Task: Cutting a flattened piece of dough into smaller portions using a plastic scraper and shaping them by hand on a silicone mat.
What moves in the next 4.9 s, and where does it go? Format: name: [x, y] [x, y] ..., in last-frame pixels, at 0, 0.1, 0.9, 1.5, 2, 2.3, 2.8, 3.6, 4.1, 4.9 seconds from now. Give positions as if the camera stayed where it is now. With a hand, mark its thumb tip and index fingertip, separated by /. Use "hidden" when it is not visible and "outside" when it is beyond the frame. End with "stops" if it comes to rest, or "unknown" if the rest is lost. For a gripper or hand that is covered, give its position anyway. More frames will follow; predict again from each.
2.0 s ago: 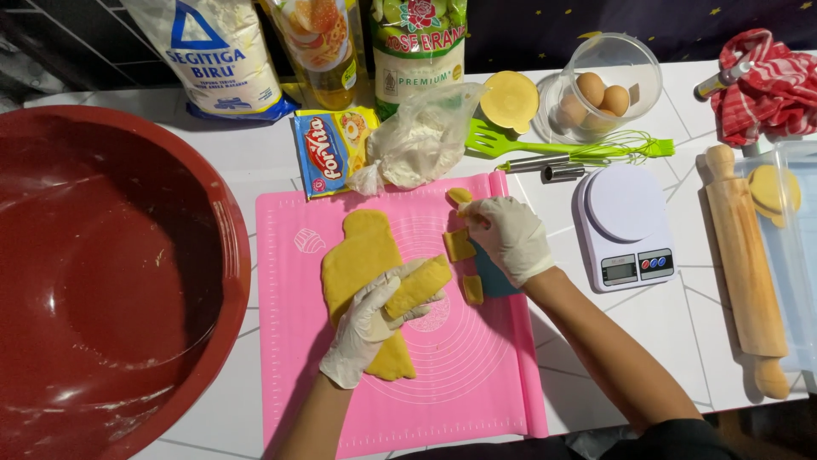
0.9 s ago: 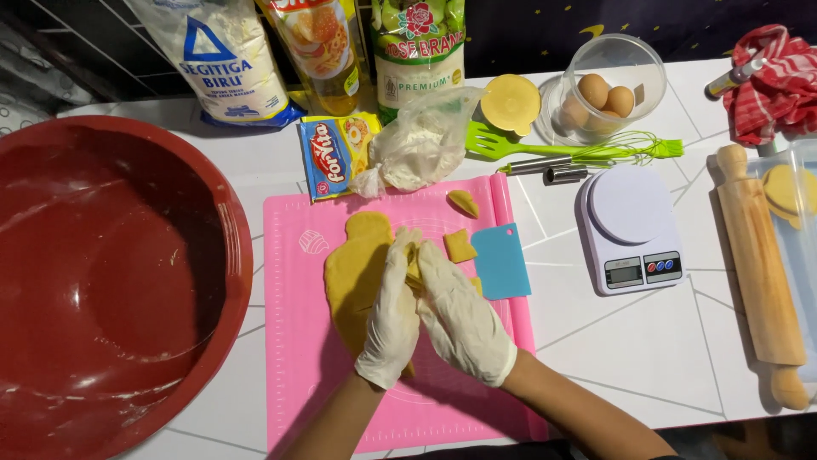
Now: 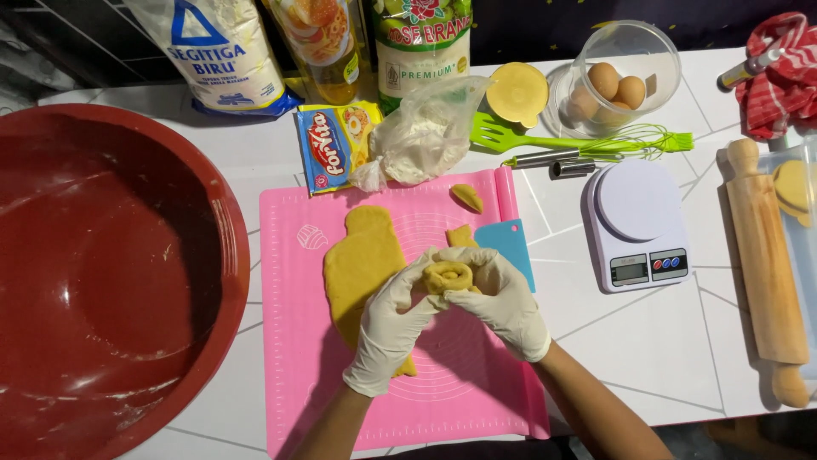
folded yellow dough portion: [448, 277] [450, 278] [463, 235] [460, 211] [463, 216] [461, 211] [461, 219] [456, 223] [451, 208] [512, 195]
left hand: [450, 299]/[432, 259] [452, 301]/[437, 262] [457, 241]/[446, 218] [447, 213]/[440, 196] [479, 242]/[461, 187] [469, 230]/[455, 198] [462, 226]/[447, 205] [453, 221]/[447, 203] [467, 234]/[451, 214] [409, 214]/[417, 204]
right hand: [435, 294]/[444, 252] [436, 300]/[447, 252] [441, 242]/[446, 197] [434, 230]/[440, 189] [465, 209]/[459, 194] [454, 221]/[451, 187] [457, 231]/[458, 191] [469, 194]/[456, 188] [455, 213]/[454, 184] [519, 188]/[526, 172]

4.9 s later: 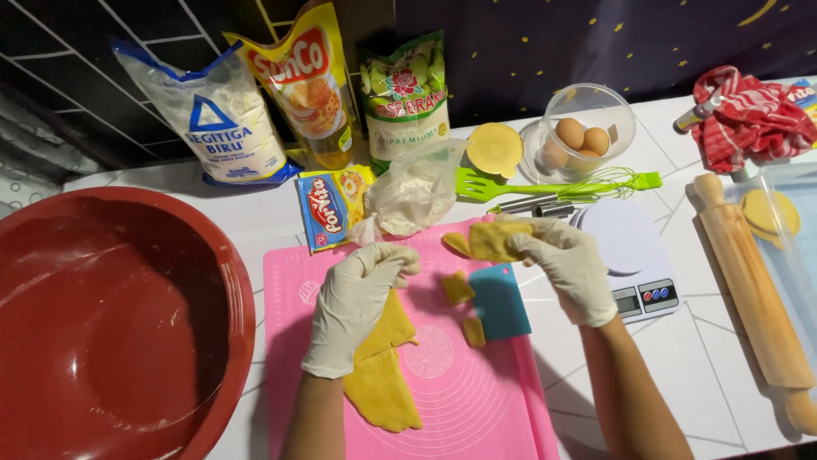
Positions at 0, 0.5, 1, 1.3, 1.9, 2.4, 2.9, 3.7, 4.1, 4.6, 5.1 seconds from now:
folded yellow dough portion: [498, 240] [616, 232] [625, 235] [625, 235] [625, 233] [616, 240] [482, 313] [439, 348] [446, 344] [437, 348] [427, 348]
blue plastic dough scraper: [499, 302] [499, 302] [499, 302] [499, 302] [499, 302] [499, 302] [499, 302] [502, 294] [476, 318] [469, 336] [434, 331]
left hand: [404, 264]/[410, 254] [425, 285]/[421, 273] [427, 286]/[420, 270] [426, 286]/[422, 269] [427, 288]/[419, 262] [433, 288]/[420, 258] [459, 329]/[423, 279] [457, 364]/[424, 326] [439, 373]/[456, 343] [425, 380]/[452, 352] [429, 381]/[439, 372]
right hand: [503, 233]/[509, 218] [631, 228]/[630, 220] [694, 229]/[690, 230] [693, 233]/[694, 233] [639, 244]/[655, 220] [635, 235]/[644, 223] [493, 296]/[497, 293] [508, 302]/[514, 297] [499, 337]/[484, 304] [486, 362]/[481, 327] [453, 346]/[443, 320]

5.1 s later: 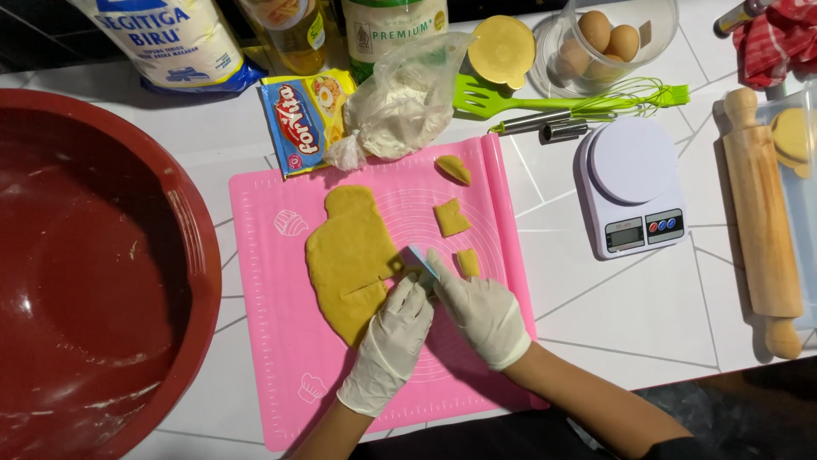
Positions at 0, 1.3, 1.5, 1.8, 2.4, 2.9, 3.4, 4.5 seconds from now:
folded yellow dough portion: [417, 281] [430, 296] [435, 298] [446, 279] [504, 236] [639, 160] stops
blue plastic dough scraper: [425, 266] [496, 217] stops
left hand: [418, 316]/[429, 306] [435, 310]/[424, 269] [443, 311]/[428, 277] [444, 291]/[442, 260] [405, 262]/[418, 252] [373, 264]/[386, 255] [369, 270]/[386, 260] [354, 268]/[371, 242]
right hand: [444, 279]/[435, 253] [482, 264]/[500, 215] [435, 325]/[434, 268] [455, 291]/[446, 258] [522, 237]/[508, 210] [655, 155]/[663, 145] [706, 152]/[695, 166] [632, 171]/[656, 170]

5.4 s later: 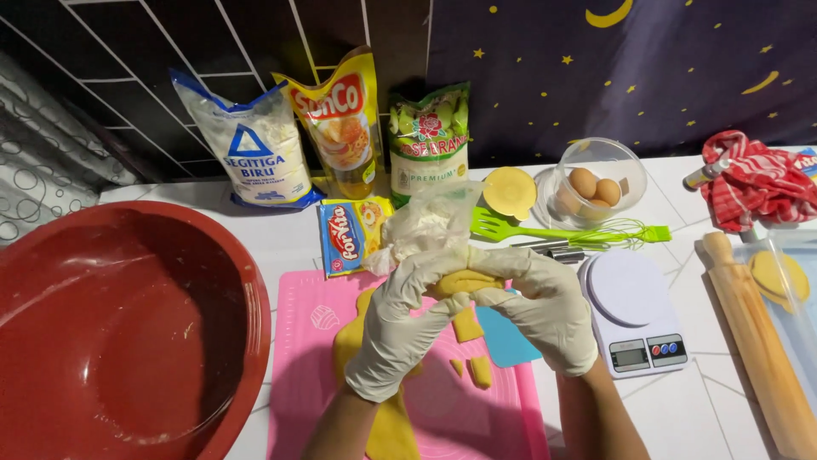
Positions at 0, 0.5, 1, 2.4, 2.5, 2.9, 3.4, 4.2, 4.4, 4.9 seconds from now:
folded yellow dough portion: [466, 284] [454, 275] [436, 290] [390, 287] [390, 292] [398, 285] [394, 278] [383, 289] [383, 283] [388, 285]
left hand: [467, 296]/[454, 264] [457, 278]/[455, 248] [389, 231]/[461, 235] [374, 228]/[384, 283] [378, 233]/[375, 287] [382, 240]/[392, 237] [368, 234]/[392, 247] [348, 234]/[359, 287] [354, 235]/[375, 268] [374, 234]/[391, 249]
right hand: [467, 293]/[475, 252] [459, 281]/[453, 252] [454, 290]/[442, 268] [497, 258]/[470, 253] [496, 259]/[468, 254] [503, 271]/[468, 263] [475, 258]/[443, 264] [487, 301]/[456, 308] [481, 299]/[451, 312] [475, 294]/[447, 306]

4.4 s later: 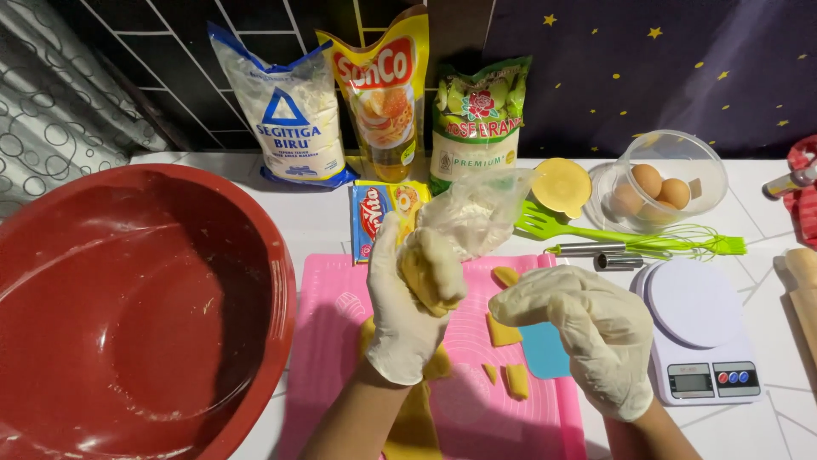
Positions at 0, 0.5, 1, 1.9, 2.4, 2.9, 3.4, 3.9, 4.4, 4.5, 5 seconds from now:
folded yellow dough portion: [424, 276] [430, 278] [423, 286] [480, 262] [476, 282] [463, 266] [442, 280] [432, 284] [436, 240] [415, 266] [416, 278]
left hand: [395, 218]/[416, 258] [418, 219]/[435, 237] [405, 222]/[408, 296] [434, 218]/[481, 209] [469, 231]/[487, 243] [462, 230]/[476, 215] [418, 223]/[444, 206] [409, 219]/[417, 267] [403, 216]/[424, 208] [393, 211]/[422, 225] [397, 223]/[416, 266]
right hand: [559, 304]/[511, 316] [549, 297]/[505, 308] [554, 295]/[508, 314] [486, 275]/[475, 242] [500, 300]/[508, 245] [523, 270]/[506, 233] [445, 320]/[441, 236] [517, 295]/[498, 225] [532, 273]/[511, 228] [532, 274]/[509, 232] [527, 277]/[501, 237]

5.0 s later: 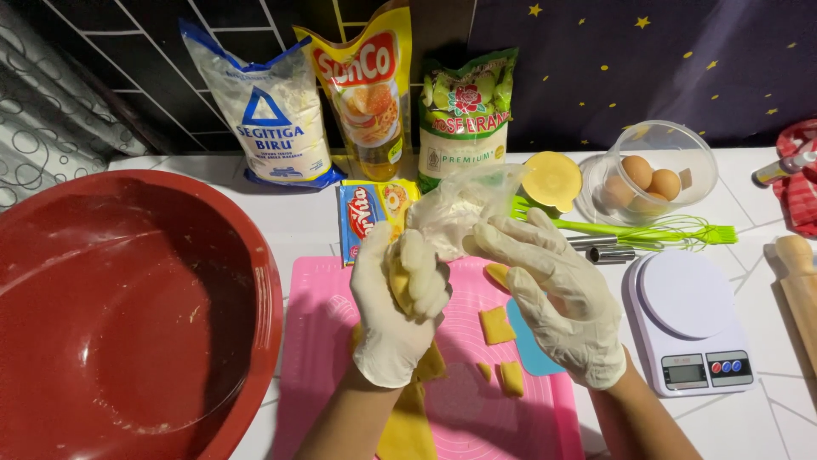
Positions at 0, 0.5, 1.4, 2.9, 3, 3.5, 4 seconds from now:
folded yellow dough portion: [405, 280] [419, 279] [417, 267] [416, 270] [418, 279] [432, 247] [410, 291]
left hand: [384, 224]/[405, 267] [392, 225]/[405, 262] [400, 223]/[415, 221] [394, 219]/[416, 236] [396, 222]/[404, 247] [408, 218]/[433, 210] [378, 217]/[393, 279]
right hand: [517, 278]/[490, 236] [525, 273]/[496, 238] [530, 271]/[501, 237] stops

